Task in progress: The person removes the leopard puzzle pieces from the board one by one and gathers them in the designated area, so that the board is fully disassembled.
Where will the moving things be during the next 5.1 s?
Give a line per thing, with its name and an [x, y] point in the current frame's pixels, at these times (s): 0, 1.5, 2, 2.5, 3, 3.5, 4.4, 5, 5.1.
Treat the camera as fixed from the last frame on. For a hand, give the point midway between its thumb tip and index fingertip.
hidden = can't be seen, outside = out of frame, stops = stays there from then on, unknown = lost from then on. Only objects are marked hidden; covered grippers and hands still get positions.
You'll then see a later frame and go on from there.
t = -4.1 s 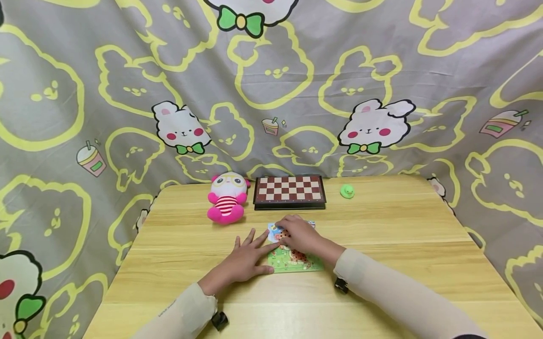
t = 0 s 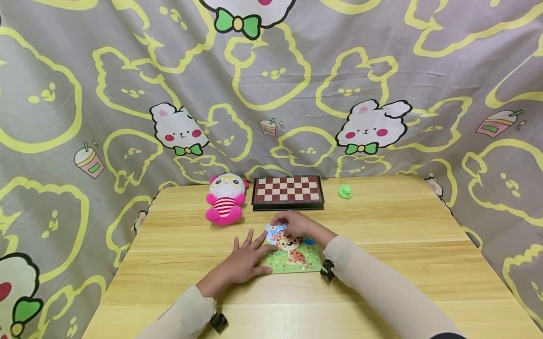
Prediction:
puzzle piece with sky and leopard ear: [276, 230] [274, 230] [278, 229] [290, 227] [303, 226] [315, 225] [327, 223] stops
right hand: [280, 232] [276, 226] [280, 223] [289, 221] [302, 221] [314, 220] [327, 219] stops

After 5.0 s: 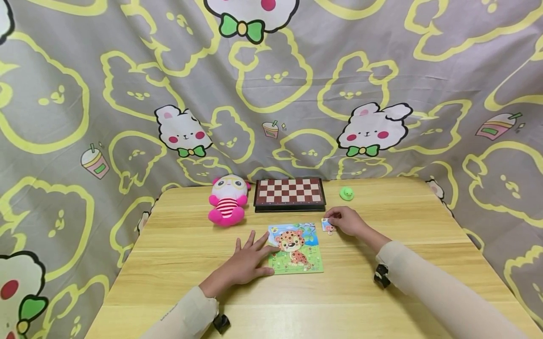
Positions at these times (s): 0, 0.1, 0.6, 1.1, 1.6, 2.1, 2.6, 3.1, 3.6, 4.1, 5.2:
right hand: [328, 221] [328, 221] [328, 221] [328, 220] [328, 220] [325, 219] [316, 222] [305, 227] [295, 232] [287, 236] [285, 239]

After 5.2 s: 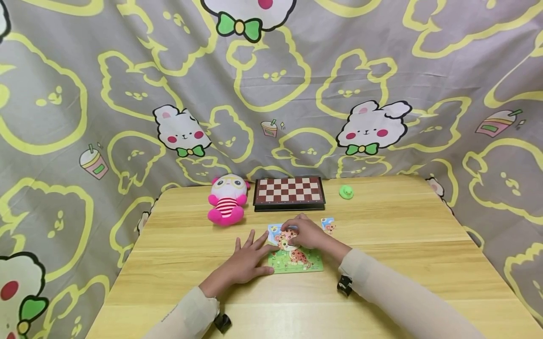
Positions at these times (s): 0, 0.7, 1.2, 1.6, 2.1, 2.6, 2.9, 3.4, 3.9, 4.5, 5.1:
puzzle piece with leopard forehead: [291, 231] [290, 230] [290, 230] [290, 230] [293, 229] [299, 229] [305, 228] [317, 227] [330, 225] [342, 223] [346, 223]
right hand: [285, 238] [287, 232] [289, 228] [289, 228] [292, 226] [300, 225] [306, 225] [318, 223] [331, 220] [344, 219] [347, 219]

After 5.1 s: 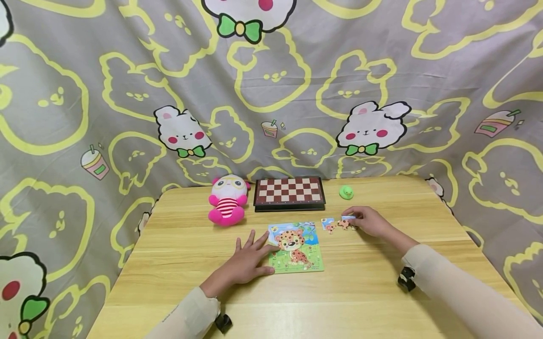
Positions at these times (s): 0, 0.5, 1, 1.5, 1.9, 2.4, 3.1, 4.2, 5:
right hand: [347, 219] [347, 220] [347, 219] [347, 219] [343, 220] [336, 221] [321, 225] [302, 236] [301, 241]

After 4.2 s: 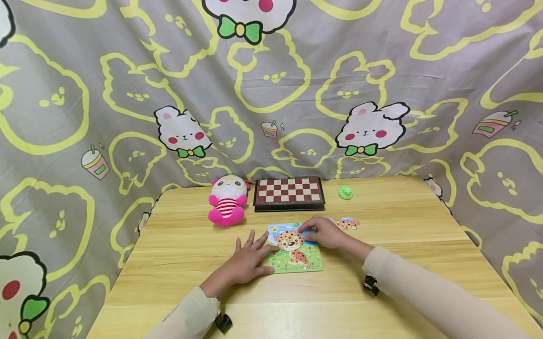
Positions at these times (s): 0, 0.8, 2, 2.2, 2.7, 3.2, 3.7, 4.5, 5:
puzzle piece with blue and green scenery: [309, 232] [308, 232] [308, 230] [308, 230] [312, 231] [323, 230] [335, 229] [355, 226] [363, 223]
right hand: [302, 236] [301, 241] [302, 229] [303, 228] [309, 227] [320, 225] [332, 224] [352, 219] [362, 217]

